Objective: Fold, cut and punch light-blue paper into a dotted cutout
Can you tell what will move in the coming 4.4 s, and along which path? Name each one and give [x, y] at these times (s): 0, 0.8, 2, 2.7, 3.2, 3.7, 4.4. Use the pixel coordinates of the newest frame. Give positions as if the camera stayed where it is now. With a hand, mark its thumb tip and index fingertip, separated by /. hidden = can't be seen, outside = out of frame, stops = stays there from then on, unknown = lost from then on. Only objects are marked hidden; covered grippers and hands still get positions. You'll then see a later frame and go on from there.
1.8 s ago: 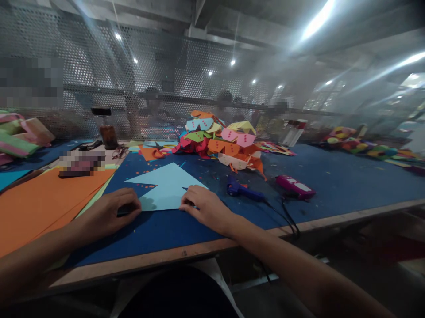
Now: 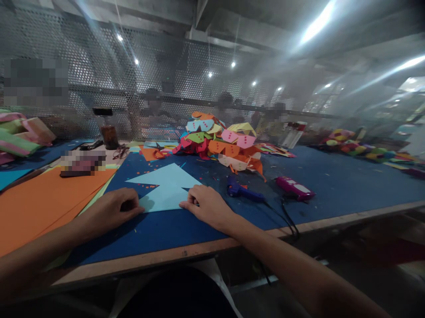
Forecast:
left hand: [144, 207]/[131, 212] [143, 207]/[127, 212] [139, 206]/[119, 212] [136, 206]/[122, 211] [134, 204]/[135, 209] [128, 204]/[152, 211] [143, 216]/[165, 208]
right hand: [180, 204]/[190, 206] [185, 202]/[195, 205] [192, 200]/[201, 204] [197, 200]/[203, 202] [202, 198]/[203, 200] stops

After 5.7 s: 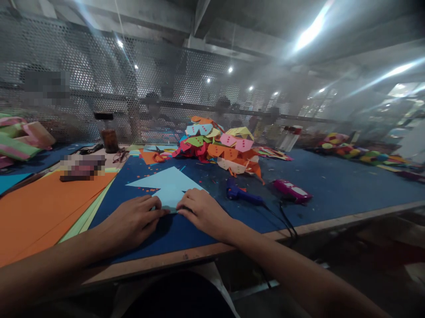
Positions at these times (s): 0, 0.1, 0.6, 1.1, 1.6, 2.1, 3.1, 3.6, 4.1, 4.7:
left hand: [156, 216]/[166, 217] [157, 216]/[167, 216] [158, 215]/[167, 216] [157, 212]/[161, 215] [156, 210]/[157, 215] [157, 208]/[154, 215] [157, 209]/[150, 214] [154, 209]/[146, 212] [147, 210]/[140, 213] [144, 212]/[135, 213]
right hand: [179, 212]/[178, 209] [179, 212]/[178, 210] [180, 213]/[180, 212] [180, 212]/[182, 211] [180, 212]/[182, 210] [180, 211]/[182, 211] [181, 210]/[185, 211] [184, 209]/[187, 209] [189, 207]/[190, 208] [194, 206]/[193, 207]

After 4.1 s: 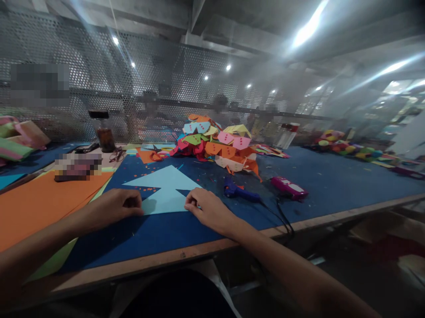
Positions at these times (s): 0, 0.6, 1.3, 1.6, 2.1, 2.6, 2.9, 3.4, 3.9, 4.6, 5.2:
left hand: [144, 209]/[137, 212] [141, 211]/[132, 212] [133, 212]/[126, 212] [134, 213]/[125, 212] [131, 214]/[122, 213] [131, 214]/[127, 215] [131, 213]/[129, 216] [142, 212]/[138, 215] [145, 211]/[147, 214] [147, 212]/[148, 216] [147, 213]/[148, 218]
right hand: [186, 206]/[187, 206] [191, 204]/[191, 206] [197, 203]/[193, 205] [198, 204]/[188, 204] [200, 205]/[191, 211] [188, 211]/[192, 212] stops

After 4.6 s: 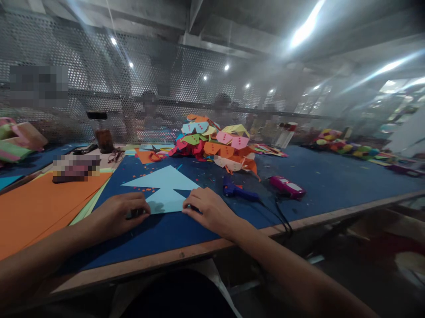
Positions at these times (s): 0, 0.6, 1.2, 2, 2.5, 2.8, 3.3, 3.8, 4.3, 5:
left hand: [146, 212]/[148, 217] [146, 214]/[147, 219] [150, 216]/[147, 222] [153, 214]/[143, 216] [141, 213]/[140, 217] [130, 217]/[138, 223] [139, 242]/[149, 220] [161, 251]/[157, 218] [168, 248]/[164, 220] [164, 244]/[165, 219]
right hand: [183, 211]/[184, 209] [184, 212]/[184, 214] [182, 215]/[184, 217] [184, 210]/[187, 210] [190, 208]/[187, 208] [193, 208]/[187, 208] [199, 207]/[189, 207] [204, 207]/[194, 207] [181, 225]/[170, 215] [189, 227]/[184, 216]

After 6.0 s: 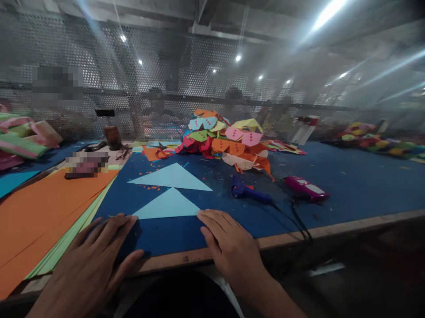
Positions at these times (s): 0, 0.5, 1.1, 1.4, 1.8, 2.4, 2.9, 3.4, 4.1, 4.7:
light-blue paper triangle with rolled edge: [171, 206] [171, 206] [171, 205] [172, 205] [171, 205] [171, 205] [152, 194] [151, 192] [162, 182] [163, 191]
left hand: [143, 255]/[138, 220] [125, 254]/[120, 223] [157, 262]/[160, 218] [156, 258]/[160, 218] [143, 257]/[146, 218] [139, 255]/[147, 225] [163, 219]/[166, 216] [153, 213]/[149, 228] [154, 186]/[142, 196] [151, 189]/[139, 201]
right hand: [205, 226]/[196, 215] [206, 225]/[196, 214] [204, 226]/[194, 216] [200, 222]/[193, 218] [201, 221]/[193, 218] [193, 213]/[195, 215] [176, 218]/[178, 223] [174, 219]/[172, 217] [188, 178]/[177, 164] [173, 243]/[164, 244]

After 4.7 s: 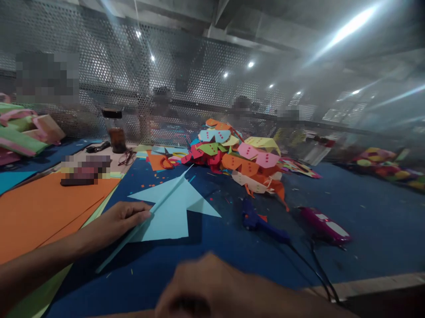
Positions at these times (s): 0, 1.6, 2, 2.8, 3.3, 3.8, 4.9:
light-blue paper triangle with rolled edge: [166, 216] [166, 224] [157, 244] [157, 237] [167, 207] [173, 195] [172, 203]
left hand: [153, 214]/[139, 226] [152, 217]/[151, 226] [155, 229]/[158, 234] [164, 224]/[162, 227] [159, 209]/[152, 206] [172, 207]/[164, 203] [172, 212]/[167, 209]

